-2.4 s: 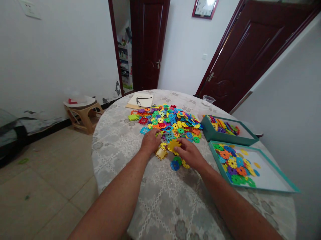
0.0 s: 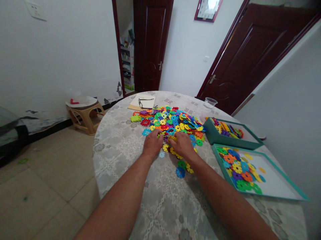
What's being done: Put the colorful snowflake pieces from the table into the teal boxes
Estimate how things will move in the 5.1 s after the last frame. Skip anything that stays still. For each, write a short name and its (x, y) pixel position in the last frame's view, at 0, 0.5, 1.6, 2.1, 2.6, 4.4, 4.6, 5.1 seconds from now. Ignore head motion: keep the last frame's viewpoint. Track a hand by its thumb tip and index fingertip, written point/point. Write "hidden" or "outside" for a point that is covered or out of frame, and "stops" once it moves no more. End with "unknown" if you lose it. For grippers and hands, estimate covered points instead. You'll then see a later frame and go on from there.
bunch of yellow square pieces: (172, 139) (178, 139) (183, 135) (188, 143) (190, 147) hidden hidden (238, 132)
left hand: (161, 136)/(163, 135) (162, 137)/(163, 136) (164, 136)/(164, 136) (175, 141)/(172, 141) (176, 138)/(173, 135) (168, 139)/(167, 132) (168, 138)/(166, 132) (166, 134)/(162, 130)
right hand: (172, 139)/(174, 139) (175, 144)/(175, 137) (178, 137)/(179, 130) (185, 145)/(184, 137) (186, 143)/(184, 139) unknown

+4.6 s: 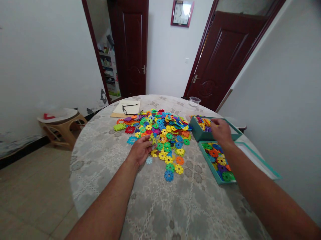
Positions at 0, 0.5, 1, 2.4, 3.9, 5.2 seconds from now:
yellow toothed piece: hidden hidden (169, 155) (181, 161) (192, 148) hidden
left hand: (153, 143)/(152, 137) (151, 139)/(147, 136) (153, 140)/(149, 136) (155, 142)/(152, 136) (155, 142)/(151, 136) (147, 138)/(143, 133)
right hand: (212, 124)/(210, 121) (163, 143)/(164, 135) (172, 157)/(168, 156) (182, 160)/(185, 163) (190, 148)/(188, 146) (205, 134)/(202, 131)

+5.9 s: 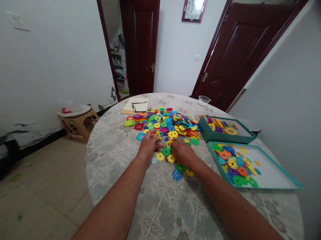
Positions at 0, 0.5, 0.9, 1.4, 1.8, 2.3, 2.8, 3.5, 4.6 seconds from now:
lime green toothed piece: hidden (181, 141) (229, 122) hidden hidden hidden hidden hidden hidden
bunch of lime green pieces: hidden (162, 136) (165, 139) (173, 147) (174, 146) (173, 146) (203, 111) hidden hidden
left hand: (160, 137)/(158, 130) (164, 141)/(162, 132) (169, 143)/(168, 136) (175, 153)/(176, 140) (172, 155)/(177, 138) (172, 150)/(174, 134) (168, 142)/(168, 136) (166, 148)/(171, 145) (168, 149)/(173, 143)
right hand: (172, 151)/(171, 148) (186, 147)/(184, 146) (226, 124)/(224, 121) (178, 146)/(177, 145) (176, 148)/(176, 150) (176, 148)/(172, 146) (205, 113)/(204, 115) (188, 146)/(184, 140) (188, 148)/(189, 142)

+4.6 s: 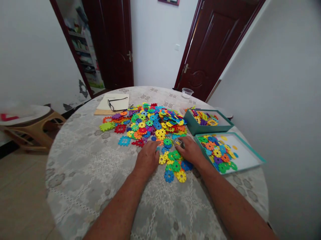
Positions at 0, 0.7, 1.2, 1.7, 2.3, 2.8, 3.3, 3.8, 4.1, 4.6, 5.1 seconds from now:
bunch of gray toothed pieces: (178, 142) (175, 139) (167, 149) (168, 151) (156, 142) (156, 148) (158, 146) (155, 146) (159, 147) (163, 150) (156, 147)
left hand: (157, 152)/(161, 144) (165, 156)/(166, 150) (158, 149)/(161, 147) (165, 150)/(164, 151) (152, 140)/(153, 140) (154, 143)/(154, 141) (163, 145)/(158, 141) (157, 139)/(154, 144) (162, 143)/(159, 145) (165, 148)/(162, 148) (160, 143)/(155, 145)
right hand: (177, 146)/(178, 140) (178, 139)/(176, 142) (172, 148)/(172, 150) (168, 152)/(167, 151) (167, 153)/(166, 149) (174, 150)/(171, 146) (176, 147)/(173, 144) (177, 149)/(172, 147) (173, 151)/(170, 153) (174, 150)/(171, 151) (179, 142)/(178, 141)

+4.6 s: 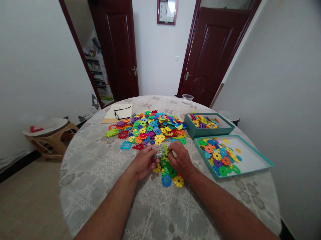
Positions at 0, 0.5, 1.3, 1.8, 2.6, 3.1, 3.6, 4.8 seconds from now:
bunch of gray toothed pieces: (160, 152) (153, 149) (162, 151) (174, 134) (207, 111) hidden hidden hidden
blue snowflake piece: (185, 171) (185, 171) (185, 171) (185, 171) (185, 171) (185, 171) (187, 171) (172, 165)
bunch of colorful snowflake pieces: hidden hidden hidden (170, 167) (170, 167) (170, 167) (170, 167) (172, 174)
left hand: (161, 150)/(159, 150) (156, 145)/(153, 148) (162, 150)/(160, 148) (159, 149)/(159, 147) (158, 158)/(157, 150) (159, 169)/(160, 155) (160, 162)/(162, 153) (170, 167)/(172, 152)
right hand: (171, 152)/(168, 153) (178, 146)/(177, 144) (168, 148)/(167, 151) (176, 134)/(175, 131) (208, 111)/(210, 109) (205, 130)/(202, 128) (189, 178)/(185, 169) (175, 167)/(171, 159)

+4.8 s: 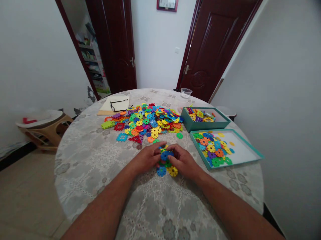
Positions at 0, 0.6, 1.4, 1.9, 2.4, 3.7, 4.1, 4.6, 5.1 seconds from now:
blue snowflake piece: (166, 156) (206, 135) hidden hidden hidden hidden hidden hidden hidden
lime green square piece: hidden hidden (175, 146) (177, 143) (187, 135) (198, 132) (218, 114) hidden hidden
bunch of colorful snowflake pieces: (166, 165) (166, 162) (166, 162) (166, 162) (166, 162) (172, 150) (171, 149) (165, 149) (166, 148)
left hand: (164, 158)/(167, 144) (161, 150)/(162, 144) (177, 147)/(172, 139) (176, 139)/(174, 142) unknown
right hand: (169, 158)/(166, 151) (207, 136)/(206, 129) (182, 149)/(176, 138) (179, 146)/(175, 146) (190, 139)/(190, 141) (202, 134)/(204, 138) (216, 118)/(217, 112) (171, 162)/(170, 144) (165, 155)/(166, 143)

